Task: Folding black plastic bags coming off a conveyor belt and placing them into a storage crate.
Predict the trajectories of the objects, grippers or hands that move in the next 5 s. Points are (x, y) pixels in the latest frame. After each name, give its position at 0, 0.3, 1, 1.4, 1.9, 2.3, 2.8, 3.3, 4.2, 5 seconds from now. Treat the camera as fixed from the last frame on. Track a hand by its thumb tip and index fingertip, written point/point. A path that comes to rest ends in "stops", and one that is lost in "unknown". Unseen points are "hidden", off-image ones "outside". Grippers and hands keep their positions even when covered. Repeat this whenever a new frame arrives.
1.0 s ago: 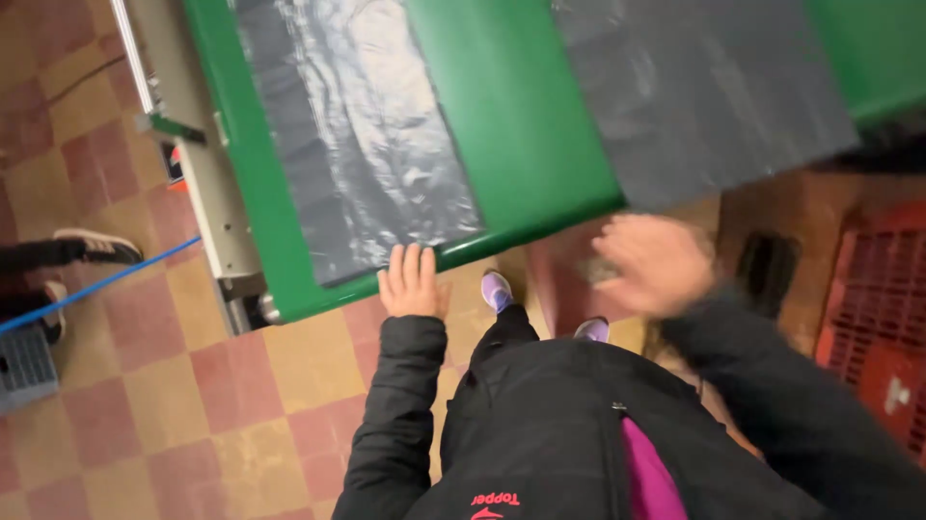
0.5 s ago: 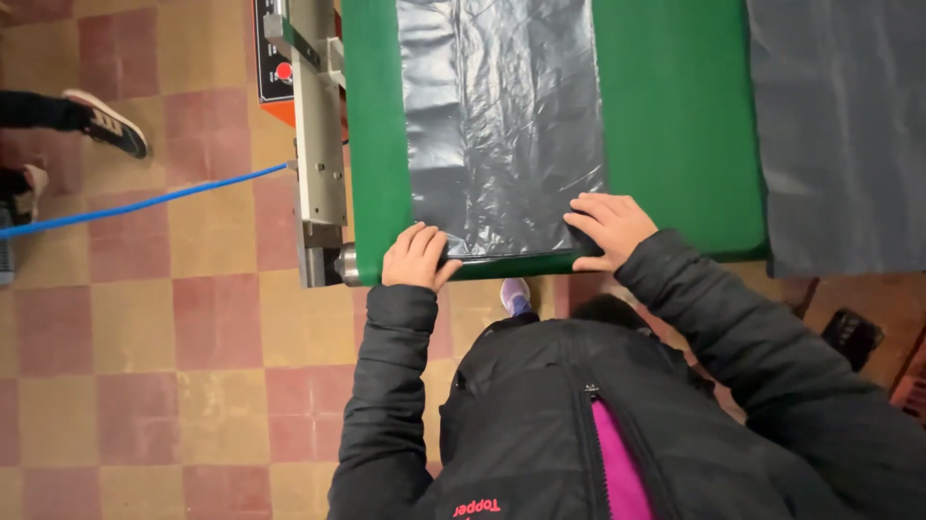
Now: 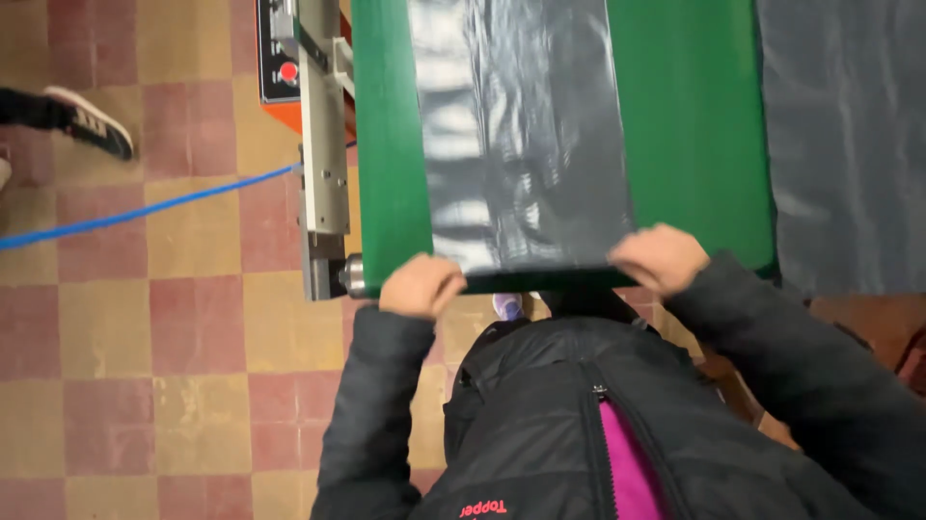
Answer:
glossy black plastic bag: (521, 133) (534, 128) (535, 95) (531, 97) (524, 132) (533, 130) (582, 155) (613, 144) (597, 130) (597, 130)
glossy black plastic bag: (851, 144) (851, 144) (851, 144) (851, 144) (851, 144) (851, 144) (851, 144) (851, 144) (756, 147) (713, 151)
left hand: (459, 274)/(453, 271) (448, 162)/(446, 157) (437, 35)/(421, 33) (521, 73)/(518, 63) (398, 115)/(444, 118) (468, 192)/(466, 172) (530, 106)/(539, 145) (623, 124)/(595, 105) (843, 79)/(829, 84) (823, 15)/outside
right hand: (621, 261)/(615, 253) (649, 161)/(640, 146) outside (577, 14)/outside (605, 153)/(599, 147) (594, 176)/(583, 155) (585, 196)/(575, 185) (662, 271)/(641, 266) outside (882, 20)/(900, 0)

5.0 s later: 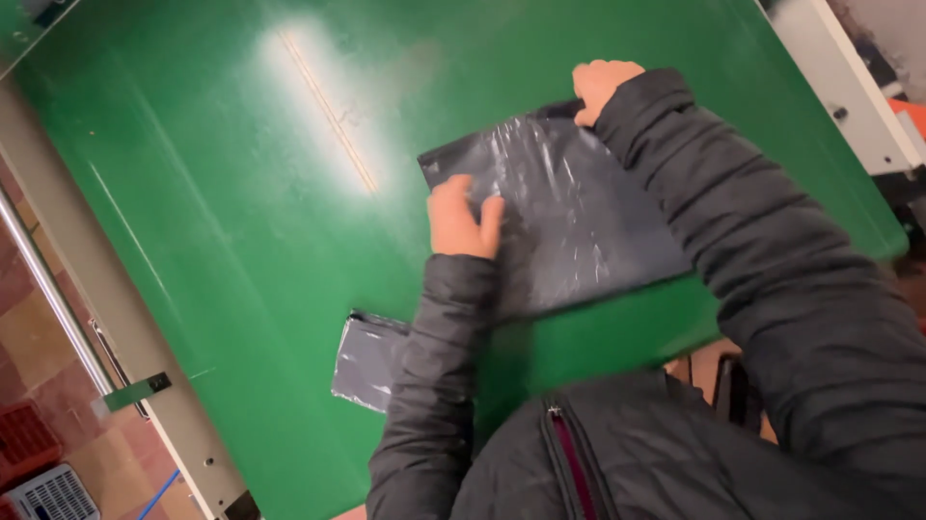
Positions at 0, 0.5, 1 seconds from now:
glossy black plastic bag: (557, 214) (558, 247) (586, 257)
left hand: (488, 199)/(462, 177) (435, 272)/(458, 251) (541, 355)/(534, 348)
right hand: (579, 120)/(585, 94) (645, 281)/(630, 275) (574, 358)/(556, 322)

